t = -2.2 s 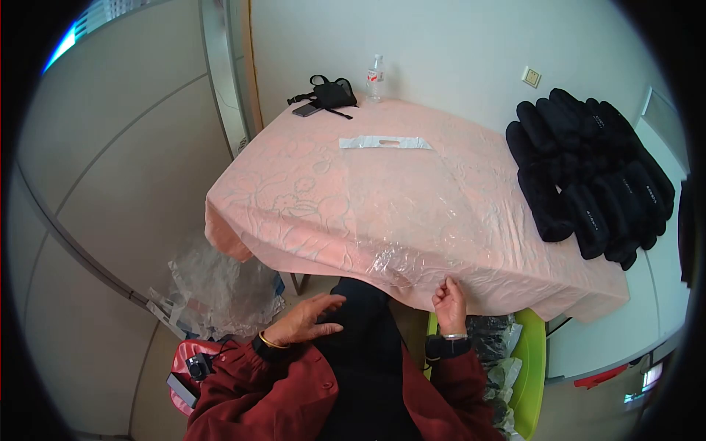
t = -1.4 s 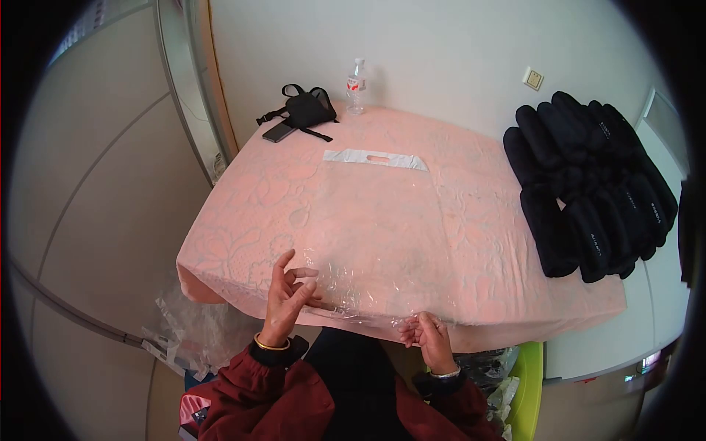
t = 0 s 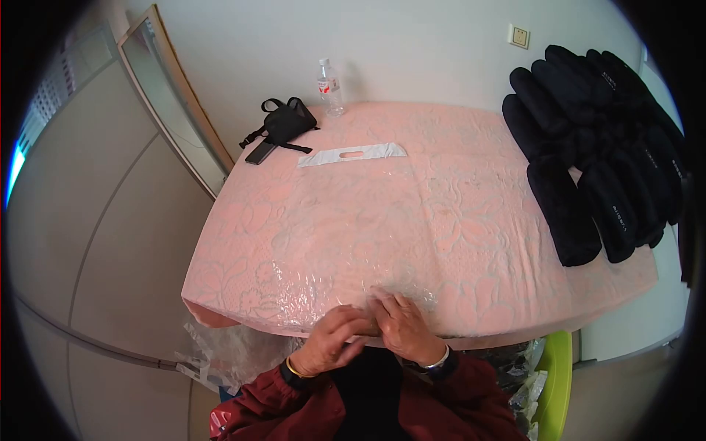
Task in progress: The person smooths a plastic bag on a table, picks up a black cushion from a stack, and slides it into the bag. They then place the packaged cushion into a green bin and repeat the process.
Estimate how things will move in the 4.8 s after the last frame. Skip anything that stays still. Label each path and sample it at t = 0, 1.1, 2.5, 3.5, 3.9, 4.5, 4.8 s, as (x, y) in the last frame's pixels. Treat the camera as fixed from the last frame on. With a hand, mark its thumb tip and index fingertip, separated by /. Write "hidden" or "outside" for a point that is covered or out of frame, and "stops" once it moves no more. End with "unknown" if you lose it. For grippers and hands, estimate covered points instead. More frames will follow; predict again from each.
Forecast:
black cushion with white lettering: (564, 212) (564, 212) (564, 212) (564, 212) (560, 210) (554, 203) (449, 211)
left hand: (357, 334)/(356, 313) (335, 334)/(316, 283) (309, 336)/(283, 301) (318, 339)/(292, 294) (321, 339)/(295, 295) (320, 338)/(295, 295) (311, 344)/(279, 291)

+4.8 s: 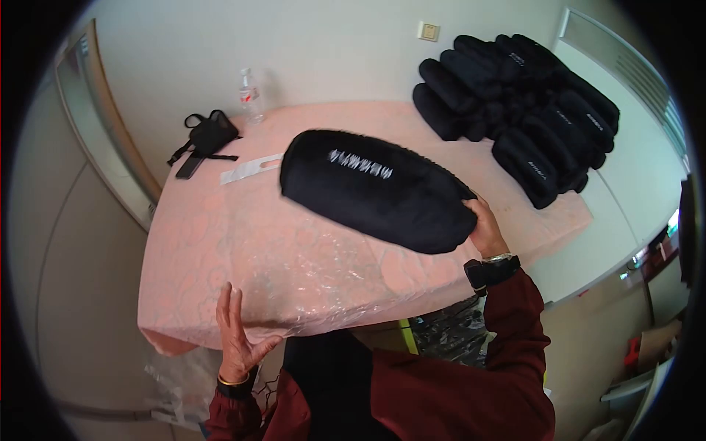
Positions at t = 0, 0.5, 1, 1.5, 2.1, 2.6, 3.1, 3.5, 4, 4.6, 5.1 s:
black cushion with white lettering: (377, 191) (331, 269) (328, 281) (315, 282) (317, 282) (321, 287) (323, 295) (317, 307) (322, 297) (199, 282) (226, 284)
left hand: (282, 336)/(239, 289) (301, 310)/(260, 268) (331, 320)/(303, 263) (314, 321)/(279, 257) (286, 334)/(251, 276) (272, 329)/(250, 299) (332, 349)/(303, 299) (310, 355)/(284, 281) (288, 355)/(244, 296) (181, 377)/(170, 342) (198, 371)/(187, 337)
right hand: (464, 199)/(454, 195) (407, 219)/(407, 190) (356, 308)/(334, 243) (378, 293)/(359, 231) (385, 284)/(368, 226) (388, 295)/(390, 241) (354, 321)/(328, 249) (375, 316)/(345, 254) (372, 281)/(363, 240) (353, 307)/(336, 284) (338, 299)/(335, 292)

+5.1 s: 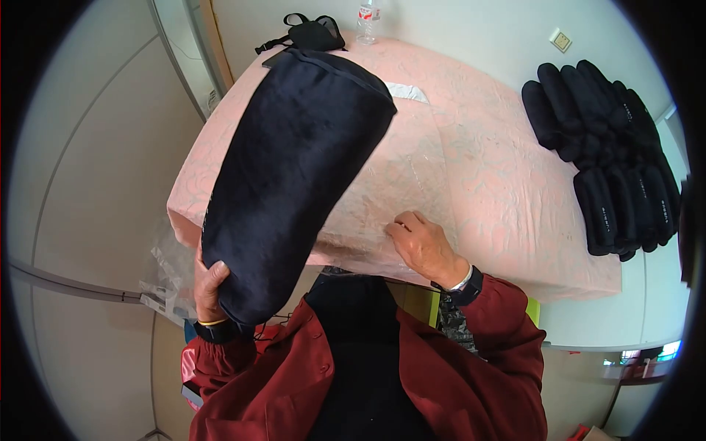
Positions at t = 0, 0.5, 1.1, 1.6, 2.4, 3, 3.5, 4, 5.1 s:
clear plastic bag with white handle strip: (392, 182) (372, 141) (385, 157) (395, 186) (404, 189) (414, 207) (416, 206) (396, 203) (380, 200)
black cushion with white lettering: (289, 182) (325, 244) (315, 244) (389, 211) (450, 201) (442, 225) (447, 228) (423, 217) (398, 210)
left hand: (223, 264)/(223, 223) (246, 298)/(235, 240) (261, 300)/(240, 248) (328, 262)/(313, 214) (387, 220)/(387, 191) (365, 199)/(365, 171) (359, 196)/(338, 146) (314, 161)/(310, 127) (405, 261)/(407, 181)
right hand: (395, 241)/(396, 233) (424, 183)/(426, 184) (410, 190)/(412, 183) (379, 223)/(383, 216) (430, 222)/(443, 183) (407, 267)/(418, 200) (438, 255)/(457, 189) (466, 253)/(490, 208) (416, 254)/(429, 195)

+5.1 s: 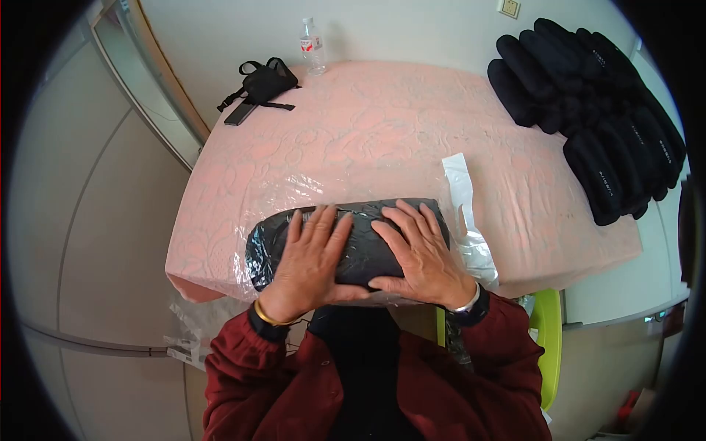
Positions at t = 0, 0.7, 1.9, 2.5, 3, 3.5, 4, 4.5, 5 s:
clear plastic bag with white handle strip: (355, 229) (362, 231) (424, 236) (382, 237) (383, 246) (383, 244) (405, 244) (499, 282) (509, 344)
black cushion with white lettering: (347, 245) (357, 243) (406, 261) (376, 256) (374, 274) (389, 268) (402, 263) (492, 297) (502, 350)
left hand: (366, 293)/(349, 215) (314, 303)/(290, 219) (353, 318)/(351, 228) (307, 309)/(299, 238) (314, 318)/(306, 268) (321, 324)/(319, 256) (322, 308)/(309, 249) (405, 330)/(431, 288) (422, 333)/(442, 310)
right hand: (378, 283)/(377, 222) (398, 290)/(407, 220) (391, 304)/(407, 233) (408, 296)/(423, 228) (390, 318)/(406, 250) (392, 292)/(401, 236) (435, 320)/(451, 297) (479, 331)/(476, 307) (502, 358)/(502, 351)

